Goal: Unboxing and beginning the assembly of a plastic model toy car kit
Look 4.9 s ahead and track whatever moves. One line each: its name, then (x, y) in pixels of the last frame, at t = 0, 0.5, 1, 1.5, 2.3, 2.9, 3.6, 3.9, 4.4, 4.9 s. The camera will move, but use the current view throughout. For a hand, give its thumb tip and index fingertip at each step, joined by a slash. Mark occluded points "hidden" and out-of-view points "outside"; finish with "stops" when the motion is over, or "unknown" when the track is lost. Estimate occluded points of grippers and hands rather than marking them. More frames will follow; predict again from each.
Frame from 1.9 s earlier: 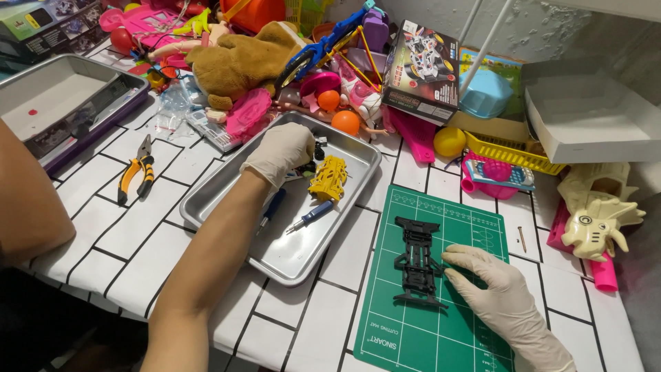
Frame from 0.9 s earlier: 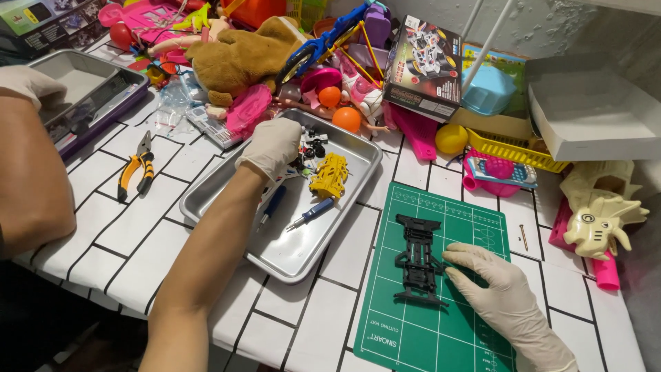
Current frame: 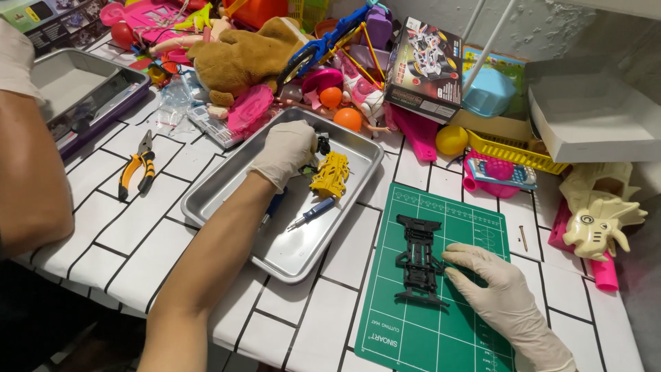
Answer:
small metal contact clip: hidden hidden hidden (442, 276) (445, 271) (433, 269) (428, 264) (426, 263) (412, 268) (411, 269)
left hand: (317, 168)/(313, 153) (308, 150)/(311, 149) (389, 184)/(385, 199) (445, 267)/(433, 282) (445, 269)/(442, 279) (434, 279)/(438, 269) (428, 270)/(437, 257) (429, 269)/(435, 256) (400, 305)/(411, 229) (393, 302)/(413, 224)
right hand: (447, 274)/(443, 255) (446, 273)/(443, 255) (454, 267)/(454, 246) (447, 279)/(455, 262) (449, 278)/(450, 272) (438, 277)/(441, 266) (432, 274)/(434, 263) (430, 274)/(431, 261) (418, 271)/(416, 268) (416, 272)/(414, 269)

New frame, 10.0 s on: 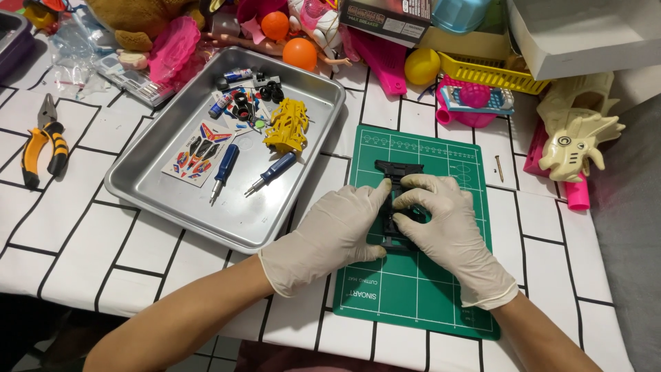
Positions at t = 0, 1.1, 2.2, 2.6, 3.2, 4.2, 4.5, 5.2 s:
left hand: (376, 250)/(387, 176) (377, 253)/(390, 176) (394, 247)/(391, 175) (387, 261)/(403, 184) (388, 256)/(402, 183) (244, 130)/(255, 112) (261, 135)/(269, 123) (258, 117)/(262, 113)
right hand: (398, 217)/(396, 207) (407, 218)/(397, 212) (441, 196)/(435, 185) (410, 217)/(403, 207) (411, 218)/(404, 214) (455, 192)/(452, 180) stops

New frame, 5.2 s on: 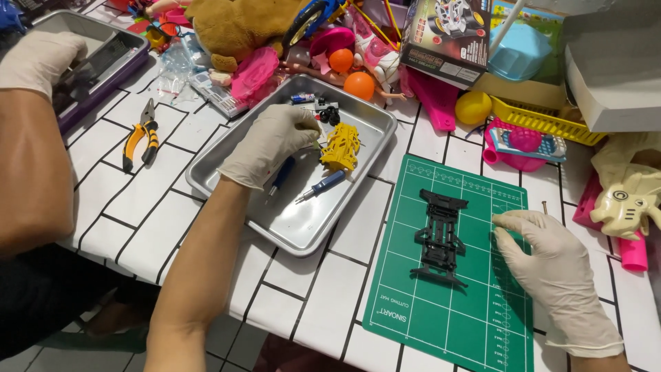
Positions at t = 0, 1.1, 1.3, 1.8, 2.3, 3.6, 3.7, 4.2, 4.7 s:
thin shaft with blue gears: hidden (407, 227) (427, 244) (431, 244) (451, 233) stops
left hand: (317, 137)/(321, 134) (401, 219)/(406, 227) (414, 251)/(420, 264) (428, 249)/(425, 265) (426, 272)/(453, 215) (425, 278)/(443, 227) (425, 280)/(444, 227) stops
right hand: (498, 232)/(494, 218) (447, 242)/(450, 226) (436, 254)/(433, 241) (439, 256)/(437, 246) (455, 248)/(453, 244) (452, 245)/(448, 242) (453, 246)/(448, 243) (454, 253)/(449, 251) (451, 252)/(448, 244)

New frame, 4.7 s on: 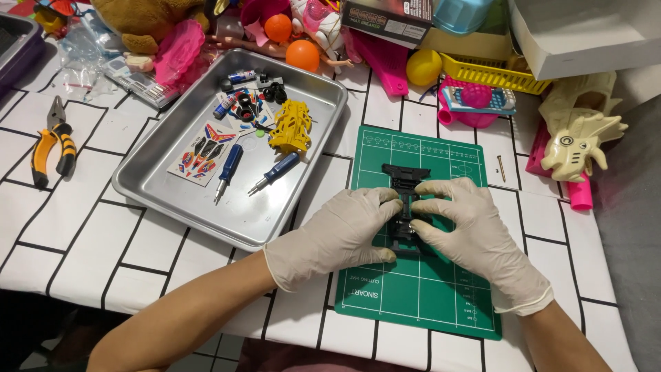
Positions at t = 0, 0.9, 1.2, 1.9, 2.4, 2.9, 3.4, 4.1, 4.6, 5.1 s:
left hand: (394, 257)/(404, 202) (395, 254)/(405, 203) (396, 253)/(405, 203) (395, 253)/(404, 202) (396, 253)/(405, 202) (397, 231)/(407, 195) (384, 184)/(388, 176) (237, 134)/(242, 117) (217, 136)/(226, 126) (214, 139)/(223, 135)
right hand: (414, 221)/(410, 213) (425, 221)/(411, 220) (427, 219)/(410, 217) (426, 221)/(409, 217) (431, 217)/(411, 213) (444, 200)/(442, 178) (454, 204)/(449, 184) (459, 209)/(502, 223) (455, 212)/(495, 224) (455, 212)/(494, 225)

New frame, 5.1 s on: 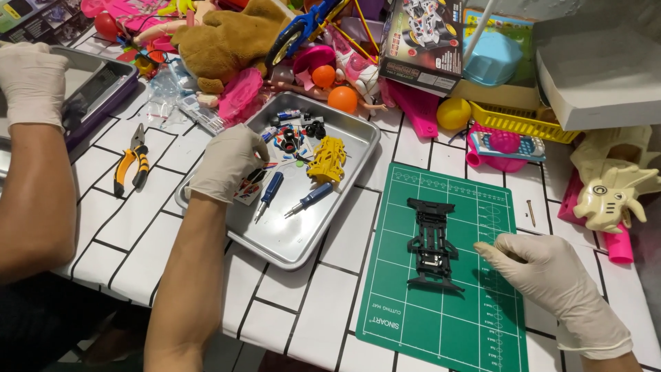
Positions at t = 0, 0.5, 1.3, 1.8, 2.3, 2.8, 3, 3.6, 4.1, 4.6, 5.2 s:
left hand: (260, 166)/(268, 163) (253, 163)/(265, 160) (282, 159)/(305, 134) (274, 165)/(283, 155) (275, 165)/(286, 146) (268, 144)/(282, 138) (261, 155)/(275, 140) (263, 149)/(270, 144) (260, 151)/(270, 145) (253, 150)/(269, 148) (270, 155)/(270, 147)

